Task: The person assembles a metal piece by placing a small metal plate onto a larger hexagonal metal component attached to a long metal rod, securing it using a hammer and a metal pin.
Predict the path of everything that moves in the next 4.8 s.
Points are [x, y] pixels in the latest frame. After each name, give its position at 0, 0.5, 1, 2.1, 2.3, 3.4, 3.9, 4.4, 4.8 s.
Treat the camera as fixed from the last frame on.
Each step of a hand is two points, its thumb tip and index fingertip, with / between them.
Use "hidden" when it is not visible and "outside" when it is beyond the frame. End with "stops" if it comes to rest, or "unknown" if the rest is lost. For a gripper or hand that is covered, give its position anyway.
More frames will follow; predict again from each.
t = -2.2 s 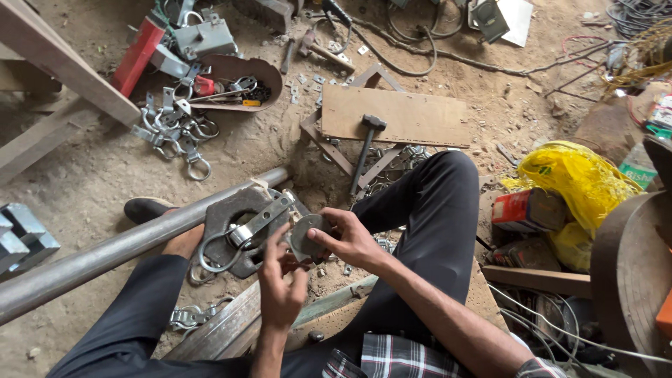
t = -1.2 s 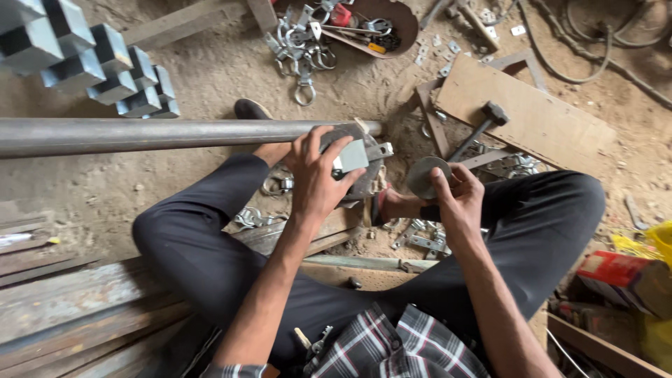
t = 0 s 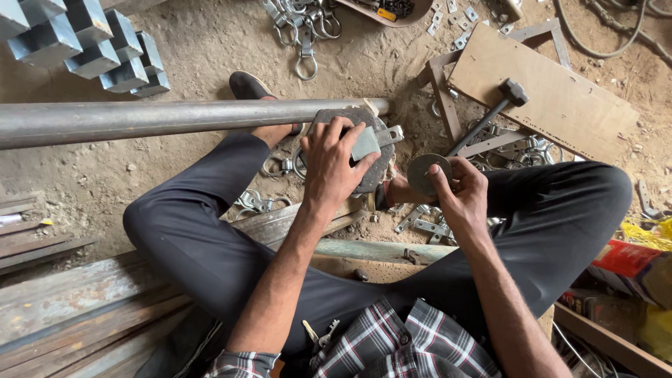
round dark metal disc with holes: [428, 174] [429, 168] [401, 135] [387, 126] [388, 138] [448, 161] [467, 166] [461, 162] [443, 159]
right hand: [433, 168]/[432, 168] [430, 168]/[432, 166] [398, 145]/[410, 138] [383, 132]/[391, 143] [383, 136]/[392, 150] [437, 167]/[443, 164] [466, 165]/[466, 159] [459, 161]/[459, 156] [439, 165]/[439, 159]

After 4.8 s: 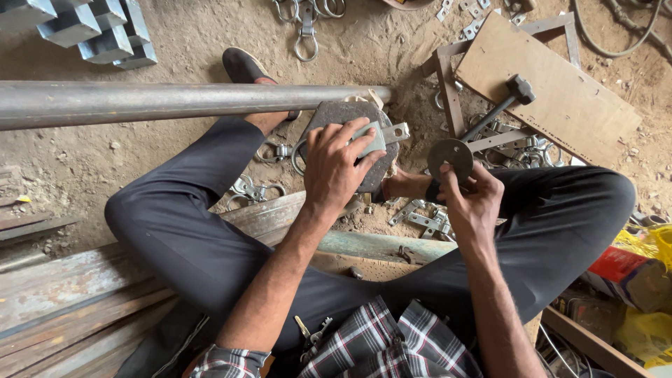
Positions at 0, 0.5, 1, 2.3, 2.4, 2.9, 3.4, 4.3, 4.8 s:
round dark metal disc with holes: [449, 162] [401, 132] [393, 125] [395, 139] [400, 146] [427, 128] [420, 125] [413, 135] [392, 134]
shiny metal strap with ring: [385, 134] [298, 157] [301, 159] [303, 158] [301, 157] [378, 134] [377, 133] [381, 135] [306, 178]
right hand: [444, 168]/[445, 161] [396, 137]/[396, 149] [389, 128]/[395, 145] [391, 137]/[396, 152] [397, 147]/[400, 151] [423, 129]/[418, 121] [417, 124]/[412, 120] [411, 148]/[413, 144] [394, 141]/[397, 141]

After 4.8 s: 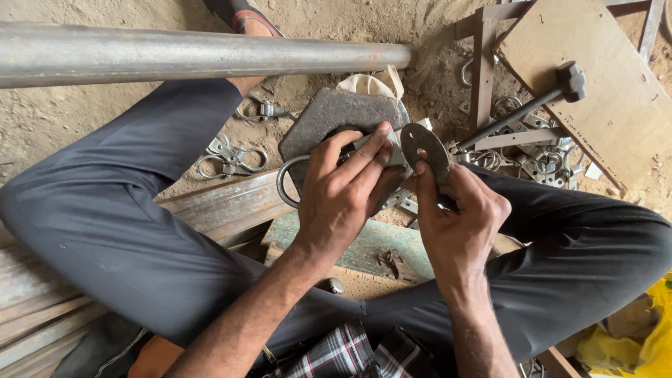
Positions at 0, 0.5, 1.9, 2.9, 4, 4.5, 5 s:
round dark metal disc with holes: [423, 152] [411, 133] [497, 187] [451, 141] [406, 129] [407, 150] [402, 144]
shiny metal strap with ring: [288, 182] [286, 179] [402, 135] [400, 131] [294, 170] stops
left hand: [386, 172]/[383, 145] [388, 169]/[384, 145] [396, 170]/[379, 142] [389, 165]/[380, 138] [385, 159]/[384, 137] [384, 154]/[385, 134] [382, 160]/[384, 135]
right hand: [423, 163]/[427, 163] [411, 151]/[415, 141] [485, 189]/[493, 171] [443, 150]/[445, 153] [404, 140]/[410, 155] [402, 147]/[408, 154] [400, 149]/[410, 162]

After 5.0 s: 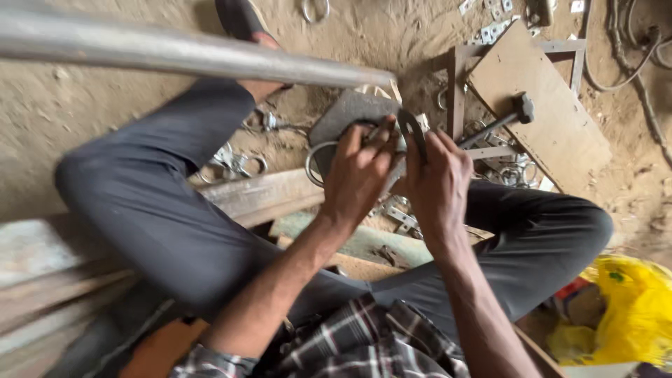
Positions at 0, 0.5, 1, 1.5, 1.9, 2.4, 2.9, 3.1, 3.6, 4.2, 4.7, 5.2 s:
round dark metal disc with holes: [412, 135] [496, 200] [462, 158] [423, 135] [423, 137] [428, 136] [422, 136] [418, 129] [414, 128] [411, 124] [407, 117] [409, 131]
shiny metal strap with ring: [315, 163] [405, 127] [405, 129] [313, 161] [314, 163] [315, 163] [315, 162] [314, 163] [313, 156] [311, 156] [312, 158] [312, 166]
left hand: [391, 154]/[393, 133] [395, 155]/[387, 130] [399, 154]/[390, 132] [388, 151]/[390, 131] [390, 152]/[390, 132] [391, 151]/[389, 132] [390, 151]/[390, 129] [386, 151]/[391, 128] [390, 147]/[389, 120] [390, 143]/[386, 117] [384, 146]/[392, 126] [389, 144]/[386, 115]
right hand: [411, 139]/[417, 150] [488, 201]/[487, 206] [452, 166]/[455, 163] [417, 144]/[423, 145] [417, 145]/[424, 152] [422, 144]/[426, 142] [418, 142]/[421, 138] [413, 134]/[418, 137] [410, 134]/[413, 133] [408, 132]/[412, 134] [406, 124]/[411, 131] [404, 134]/[410, 142]

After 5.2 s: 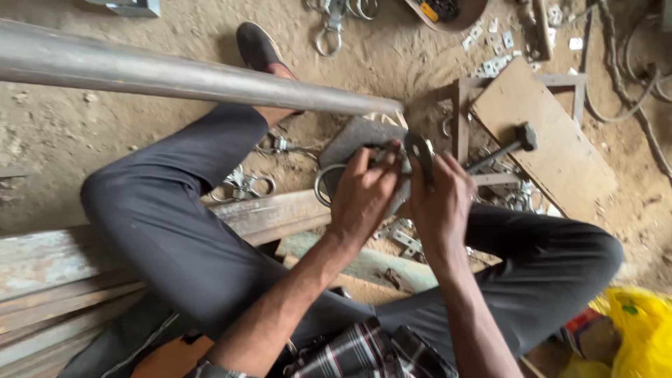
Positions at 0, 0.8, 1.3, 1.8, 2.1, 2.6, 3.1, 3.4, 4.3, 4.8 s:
round dark metal disc with holes: [419, 155] [538, 372] hidden hidden hidden hidden hidden hidden hidden hidden
small square grey metal plate: [402, 161] [409, 249] [394, 284] [509, 336] outside hidden hidden hidden hidden hidden
shiny metal strap with ring: [323, 185] [381, 158] [381, 158] [381, 158] [381, 158] [381, 158] [381, 158] [373, 160] [367, 157] [367, 157]
steel punch pin: [340, 291] [340, 291] [340, 291] [340, 291] [340, 291] [340, 291] [340, 291] [340, 291] [372, 264] [399, 242]
left hand: [398, 166]/[396, 139] [414, 263]/[417, 233] [391, 297]/[408, 283] [507, 329]/[518, 321] [495, 331]/[502, 319] [367, 292]/[347, 267] [373, 280]/[350, 262] [331, 181]/[319, 160] [326, 277]/[321, 268] [410, 254]/[400, 243]
right hand: [414, 158]/[419, 166] [534, 374]/[541, 372] outside outside/[560, 367] outside [582, 318]/[587, 321] [531, 110]/[535, 105] [445, 137]/[434, 121] [488, 126]/[484, 118] [478, 205]/[455, 180]

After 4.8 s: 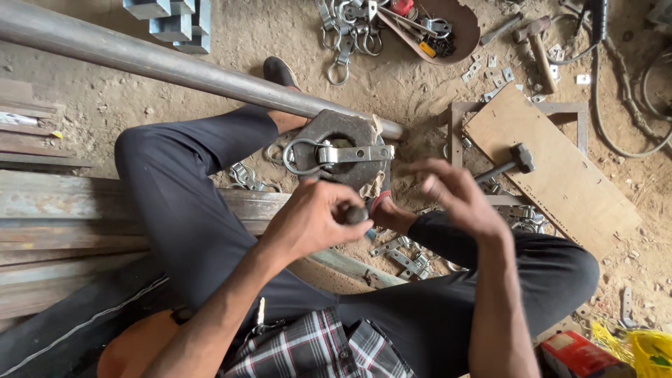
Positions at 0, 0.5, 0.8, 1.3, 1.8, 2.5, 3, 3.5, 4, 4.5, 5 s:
shiny metal strap with ring: [339, 155] [339, 155] [384, 152] [375, 148] [379, 147] [387, 145] [345, 146] stops
steel punch pin: [355, 215] [402, 162] [369, 119] [360, 131] [357, 130] [369, 133] [374, 135] [374, 136] [380, 139] [394, 137] [401, 141]
black-handled hammer: [503, 167] [503, 167] [503, 167] [503, 167] [503, 167] [503, 167] [503, 167] [505, 160] [517, 130] [494, 176] [465, 198]
left hand: [363, 227]/[357, 219] [421, 176]/[423, 164] [384, 133]/[386, 124] [377, 137]/[379, 132] [374, 139]/[375, 130] [386, 141]/[384, 134] [390, 142]/[389, 136] [390, 140]/[388, 134] [389, 144]/[386, 134] [395, 149]/[393, 141] [399, 151]/[399, 143]
right hand: [425, 188]/[407, 168] [405, 181]/[412, 159] [410, 163]/[412, 139] [401, 159]/[403, 141] [401, 157]/[403, 139] [401, 157]/[404, 138] [426, 144]/[425, 130] [497, 157]/[495, 170] [511, 136]/[497, 146] [481, 213]/[477, 221] [458, 206]/[441, 213]

